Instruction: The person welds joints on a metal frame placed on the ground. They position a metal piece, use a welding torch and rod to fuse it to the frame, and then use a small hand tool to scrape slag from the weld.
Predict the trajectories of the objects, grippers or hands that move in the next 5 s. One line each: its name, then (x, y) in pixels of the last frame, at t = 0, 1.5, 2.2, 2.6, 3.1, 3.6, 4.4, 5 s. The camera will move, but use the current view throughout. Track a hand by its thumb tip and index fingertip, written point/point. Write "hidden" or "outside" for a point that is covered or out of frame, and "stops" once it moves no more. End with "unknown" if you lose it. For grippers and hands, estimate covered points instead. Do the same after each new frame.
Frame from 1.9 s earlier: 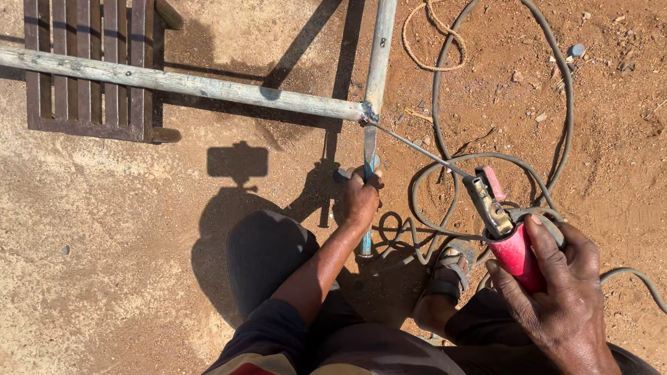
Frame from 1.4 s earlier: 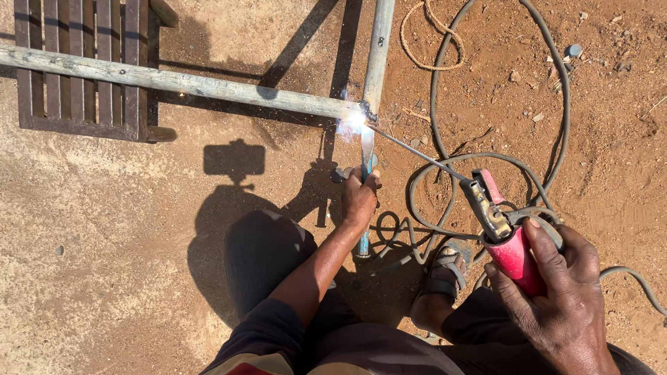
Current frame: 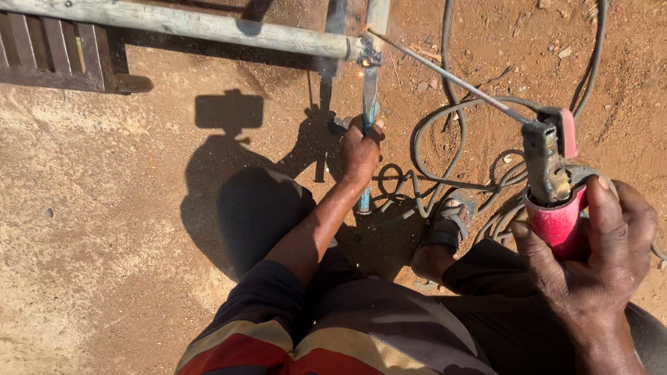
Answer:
red electrode holder with welding rod: (553, 200) (520, 190) (521, 192) (533, 188) (517, 204) (521, 206) (511, 204) (512, 204)
left hand: (380, 124)/(378, 119) (379, 120)/(377, 116) (379, 123)/(377, 117) (379, 119)/(378, 115) (377, 123)/(375, 117) (370, 123)/(359, 113) (369, 123)/(354, 113) (372, 123)/(361, 111)
right hand: (518, 226)/(588, 179) (502, 228)/(558, 173) (501, 228)/(559, 174) (515, 219)/(582, 167) (488, 227)/(543, 197) (496, 232)/(544, 199) (493, 233)/(535, 199) (490, 231)/(534, 197)

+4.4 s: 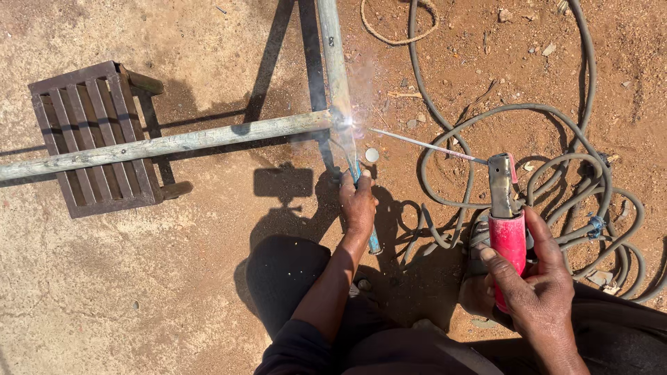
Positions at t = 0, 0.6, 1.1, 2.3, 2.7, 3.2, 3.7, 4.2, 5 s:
red electrode holder with welding rod: (505, 224) (505, 224) (505, 225) (512, 220) (508, 205) (515, 209) (493, 244) (444, 274) (448, 243)
blue steel chisel: (359, 191) (360, 190) (362, 191) (359, 184) (362, 185) (363, 186) (370, 180) (375, 186) (377, 184)
left hand: (365, 175)/(352, 169) (366, 175)/(356, 166) (367, 172)/(367, 172) (366, 173)/(358, 166) (368, 168)/(363, 161) (367, 170)/(365, 162) (375, 169)/(368, 167) (379, 173)/(375, 172) (378, 165)/(363, 159)
right hand: (494, 258)/(530, 214) (490, 257)/(528, 212) (490, 258)/(529, 213) (493, 254)/(538, 209) (490, 235)/(534, 195) (499, 240)/(549, 197) (476, 279)/(526, 240) (453, 298)/(455, 268) (449, 270)/(477, 230)

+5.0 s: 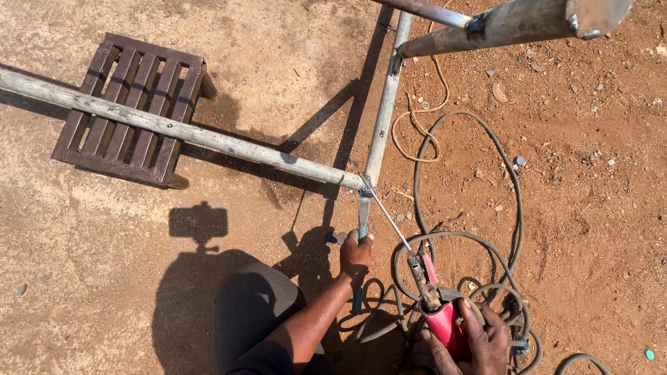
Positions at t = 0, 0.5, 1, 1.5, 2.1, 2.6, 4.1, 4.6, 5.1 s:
red electrode holder with welding rod: (438, 308) (487, 294) (501, 298) (488, 293) (505, 299) (499, 296) (491, 300) (498, 306) (506, 308)
blue steel chisel: (361, 253) (362, 253) (364, 253) (365, 285) (362, 268) (357, 261) (354, 238) (354, 264) (367, 254)
left hand: (370, 237)/(354, 228) (371, 235)/(364, 232) (373, 235)/(362, 228) (375, 261)/(361, 252) (369, 245)/(358, 239) (366, 247)/(352, 239) (357, 243)/(345, 229) (361, 255)/(350, 242) (372, 243)/(366, 230)
right hand: (430, 334)/(465, 301) (478, 310)/(505, 291) (509, 308)/(497, 288) (495, 301)/(482, 287) (510, 301)/(501, 296) (501, 298)/(496, 292) (488, 307)/(484, 299) (497, 311)/(494, 301) (504, 312)/(502, 306)

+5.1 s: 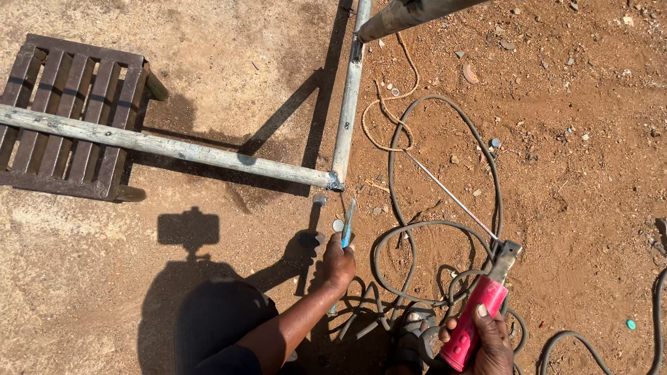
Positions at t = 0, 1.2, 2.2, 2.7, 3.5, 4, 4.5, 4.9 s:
red electrode holder with welding rod: (484, 302) (472, 299) (435, 305) (437, 305) (434, 302) (434, 301) (459, 291) (439, 312)
left hand: (347, 242)/(340, 230) (342, 255)/(337, 244) (370, 235)/(369, 233) (366, 232)/(367, 237) (365, 231)/(364, 236) (368, 232)/(364, 230) (387, 253)/(407, 269) (405, 281)/(434, 306)
right hand: (481, 307)/(480, 300) (458, 329)/(507, 298) (428, 336)/(465, 294) (429, 336)/(466, 293) (426, 332)/(463, 292) (430, 332)/(465, 292) (446, 320)/(484, 289) (430, 338)/(469, 301)

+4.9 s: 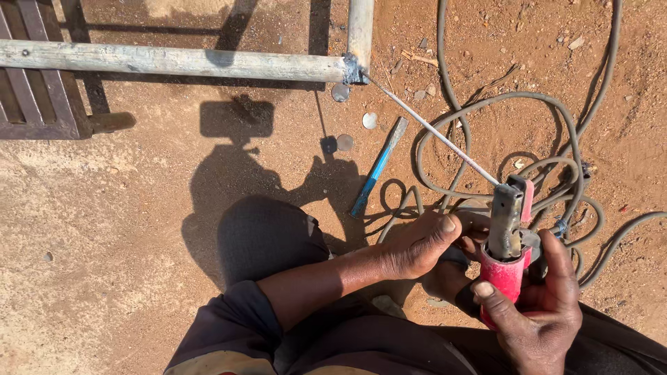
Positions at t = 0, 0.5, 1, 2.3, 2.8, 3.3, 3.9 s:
red electrode holder with welding rod: (503, 260) (497, 257) (498, 258) (549, 335) (505, 153) (480, 146) (480, 146)
left hand: (456, 222)/(494, 236) (455, 233)/(469, 251) (464, 238)/(513, 243) (441, 242)/(443, 236) (350, 152)/(354, 143) (318, 142)/(318, 138) (337, 132)/(338, 131)
right hand: (485, 281)/(547, 234) (483, 278)/(535, 233) (485, 278)/(533, 232) (560, 321)/(542, 325) (530, 134)/(517, 135) (406, 144)/(414, 145) (386, 164)/(387, 149)

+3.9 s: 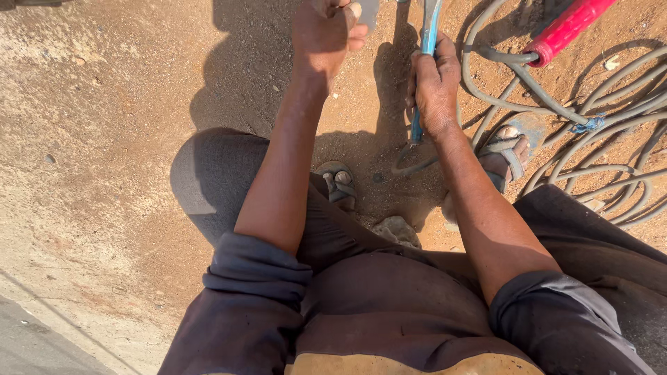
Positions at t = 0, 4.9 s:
blue steel chisel: (425, 57) (403, 56)
right hand: (419, 58)/(423, 35) (398, 34)/(395, 6)

